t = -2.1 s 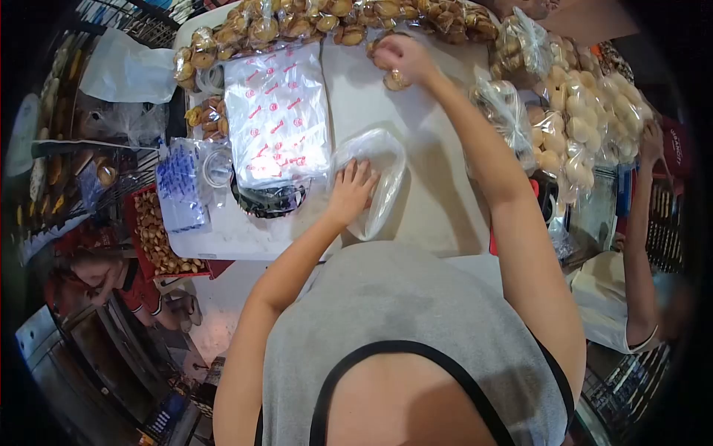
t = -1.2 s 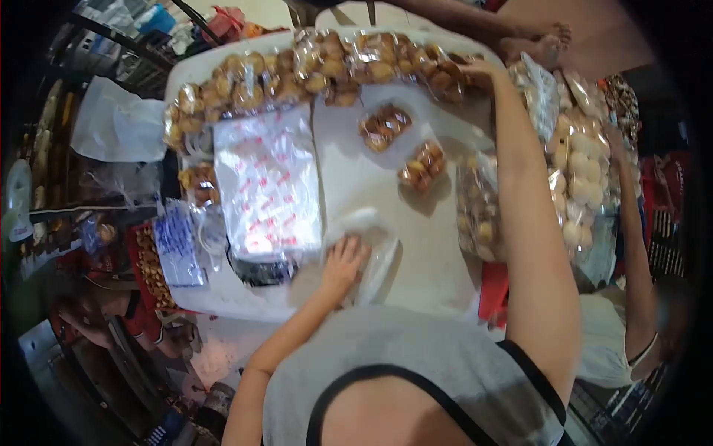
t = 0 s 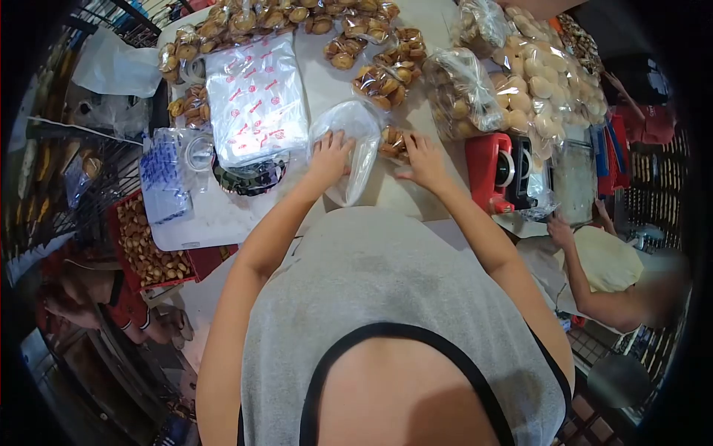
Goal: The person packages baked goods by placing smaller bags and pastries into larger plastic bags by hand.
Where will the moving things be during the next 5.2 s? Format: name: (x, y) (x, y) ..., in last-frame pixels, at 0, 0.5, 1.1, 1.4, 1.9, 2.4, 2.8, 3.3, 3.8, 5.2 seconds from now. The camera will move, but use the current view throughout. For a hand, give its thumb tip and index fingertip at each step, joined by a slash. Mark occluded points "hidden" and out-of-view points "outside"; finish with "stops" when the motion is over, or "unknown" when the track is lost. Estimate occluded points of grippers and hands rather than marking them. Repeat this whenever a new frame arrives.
large clear plastic bag: (348, 148) (353, 151) (352, 150) (352, 150) (351, 148) (363, 147) (366, 149) (352, 140) stops
small pack of brown pastries: (394, 143) (410, 148) (419, 140) (400, 157) (403, 139) (435, 91) (359, 135) (348, 139) (350, 131) (357, 124)
small pack of brown pastries: (378, 86) (372, 82) (421, 116) (403, 138) (406, 125) (396, 70) (355, 114) (349, 121) (349, 112) (357, 107)
small pack of brown pastries: (399, 67) (399, 67) (399, 67) (399, 67) (399, 67) (399, 67) (399, 67) (399, 67) (399, 67) (345, 146)
left hand: (347, 169)/(352, 140) (347, 172)/(352, 141) (348, 171)/(352, 141) (345, 158)/(347, 139) (322, 133)/(326, 128) (316, 139)/(327, 137) (330, 141)/(337, 123) (351, 170)/(357, 154) (364, 202)/(362, 191) (358, 197)/(361, 195)
right hand: (402, 173)/(409, 133) (372, 102)/(382, 73) (421, 120)/(415, 117) (409, 164)/(403, 143) (405, 153)/(406, 115) (424, 105)/(427, 36) (364, 146)/(363, 97) (354, 146)/(347, 110) (354, 129)/(348, 101) (363, 143)/(345, 126)

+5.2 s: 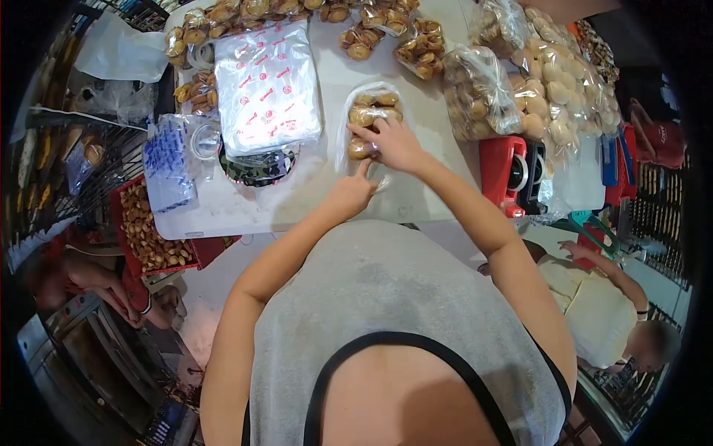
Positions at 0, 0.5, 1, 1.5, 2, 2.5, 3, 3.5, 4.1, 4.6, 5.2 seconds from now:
large clear plastic bag: (371, 136) (371, 138) (371, 142) (371, 138) (373, 136) (373, 125) (372, 137) (376, 140) (375, 127) (380, 151) (380, 151)
small pack of brown pastries: (419, 57) (403, 55) (401, 76) (402, 83) (389, 79) (386, 165) (361, 151) (367, 173) (373, 180) (378, 185) (378, 185)
small pack of brown pastries: (387, 18) (387, 18) (383, 20) (389, 57) (389, 62) (376, 142) (363, 126) (363, 155) (372, 164) (379, 171) (379, 171)
left hand: (369, 193)/(373, 191) (366, 194)/(373, 190) (364, 198)/(374, 191) (368, 196)/(374, 193) (367, 196)/(375, 177) (373, 192)/(382, 178) (377, 205)/(380, 202) (366, 198)/(365, 193) (384, 208)/(395, 172) (247, 247)/(311, 207) (248, 206)/(287, 162)
right hand: (378, 138)/(360, 120) (408, 72)/(419, 48) (380, 38)/(388, 9) (397, 59)/(395, 64) (405, 87)/(384, 49) (401, 183)/(362, 125) (367, 167)/(360, 112) (377, 175)/(359, 142) (373, 180)/(357, 158) outside (310, 6)/outside

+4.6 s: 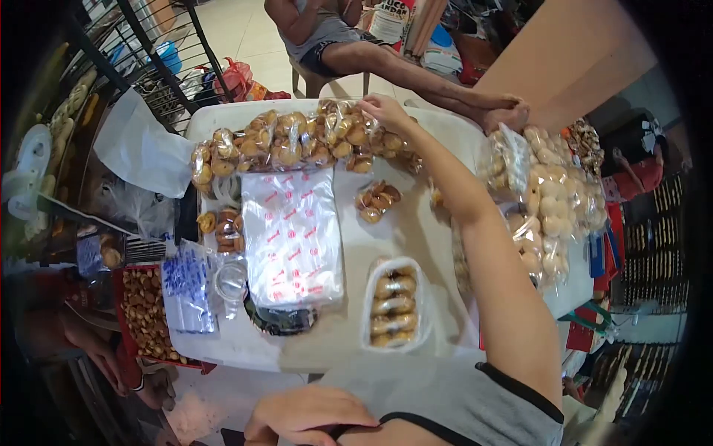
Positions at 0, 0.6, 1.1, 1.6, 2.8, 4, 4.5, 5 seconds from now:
large clear plastic bag: (393, 303) (393, 303) (393, 303) (373, 316) (371, 330) (371, 330) (360, 324) (360, 327)
small pack of brown pastries: (377, 200) (377, 200) (377, 200) (377, 200) (421, 287) (420, 314) (424, 317) (361, 344)
small pack of brown pastries: hidden (362, 175) (389, 216) (395, 219) (395, 219) (415, 278) (414, 264) (356, 288)
left hand: outside/(372, 419) (327, 419)/(351, 385) (368, 256)/(364, 252) (379, 293)/(362, 273) (404, 279)/(410, 254) (412, 293)/(421, 271) (342, 296)/(345, 284) (336, 290)/(372, 268)
right hand: (359, 104)/(362, 105) (338, 154)/(338, 135) (415, 227)/(423, 222) (403, 287)/(402, 274) (429, 294)/(430, 282) (427, 309)/(425, 292) (426, 321)/(419, 280) (369, 329)/(369, 300)

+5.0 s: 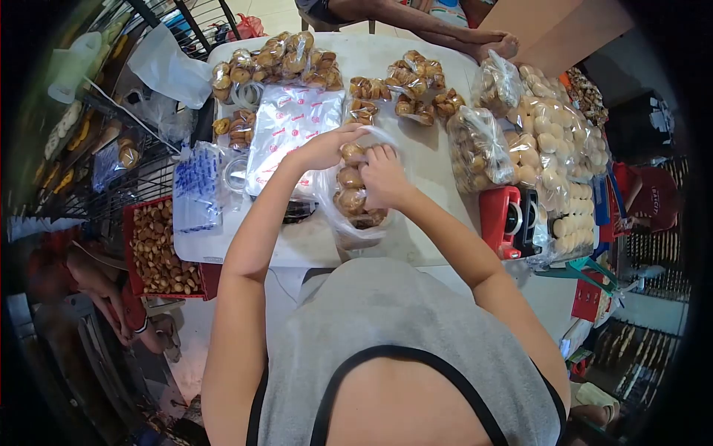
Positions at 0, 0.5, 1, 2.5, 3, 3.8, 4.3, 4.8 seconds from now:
small pack of brown pastries: (356, 203) (360, 199) (366, 186) (366, 186) (366, 186) hidden hidden hidden
small pack of brown pastries: (354, 162) (356, 157) (360, 147) stops
small pack of brown pastries: (362, 111) (362, 111) (362, 111) (411, 187) (423, 168) (349, 213) (356, 224) (364, 227)
small pack of brown pastries: (414, 109) (414, 109) (414, 109) (410, 165) (431, 157) (356, 192) (354, 203) (357, 207)
left hand: (335, 153)/(368, 131) (372, 243)/(368, 231) (366, 247)/(372, 238) (366, 251)/(365, 247) (367, 234)/(363, 225) (361, 261)/(365, 254) (362, 253)/(370, 246) (359, 245)/(361, 242)
right hand: (367, 199)/(366, 168) (366, 200)/(362, 170) (373, 141)/(361, 132) (423, 196)/(411, 176) (428, 183)/(423, 143) (361, 221)/(339, 172) (371, 231)/(346, 189) (368, 220)/(345, 197)

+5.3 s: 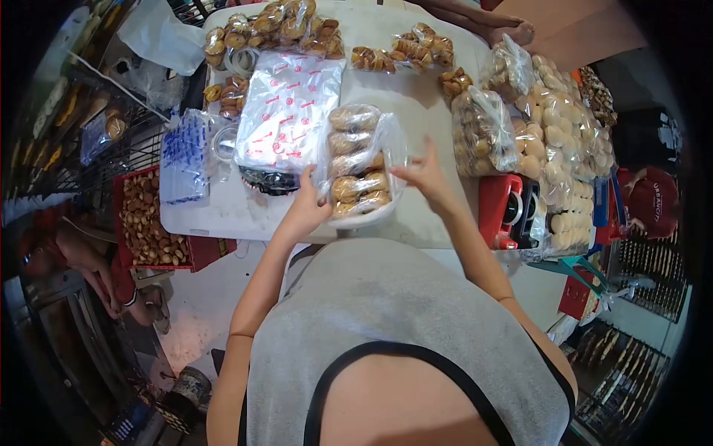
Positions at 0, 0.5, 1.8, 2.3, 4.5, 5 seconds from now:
left hand: (328, 196)/(315, 164) (276, 167)/(265, 150) (333, 123)/(342, 135) (340, 131)/(345, 137) (330, 150)/(335, 141) (357, 192)/(361, 191)
right hand: (396, 168)/(423, 132) (397, 158)/(411, 142) (419, 134)/(418, 94) (377, 145)/(364, 142) (394, 184)/(391, 185) (370, 154)/(372, 154)

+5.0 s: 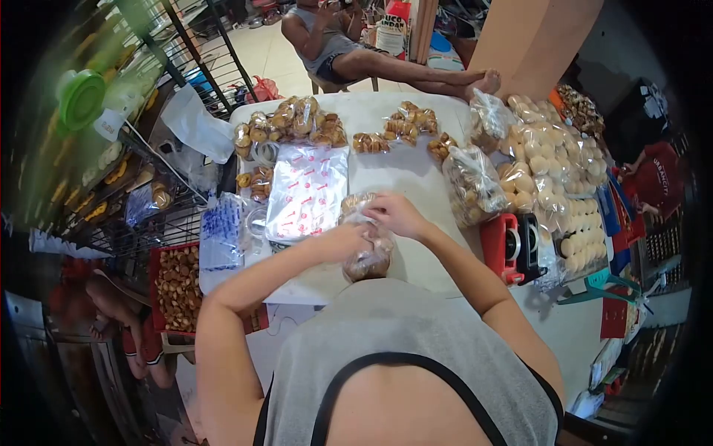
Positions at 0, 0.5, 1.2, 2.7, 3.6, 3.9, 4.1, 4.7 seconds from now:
large clear plastic bag: (367, 239) (367, 237) (367, 229) (393, 199) (458, 100) stops
small pack of brown pastries: hidden hidden hidden (401, 131) (401, 131) (401, 131) (401, 131) (396, 174)
small pack of brown pastries: hidden hidden hidden (424, 116) (424, 116) (425, 111) (417, 116) (411, 145)
left hand: (363, 250)/(367, 249) (364, 232)/(363, 228) (361, 239)/(362, 231) (321, 231)/(322, 235) (341, 261)/(340, 264) (345, 253)/(342, 257) (342, 260)/(340, 263) (341, 261)/(338, 266)
right hand: (367, 217)/(369, 216) (373, 232)/(375, 235) (366, 241)/(364, 240) (402, 159)/(404, 152) (462, 109)/(459, 102) (422, 115)/(421, 110) (405, 108)/(412, 103) (473, 178)/(475, 165)

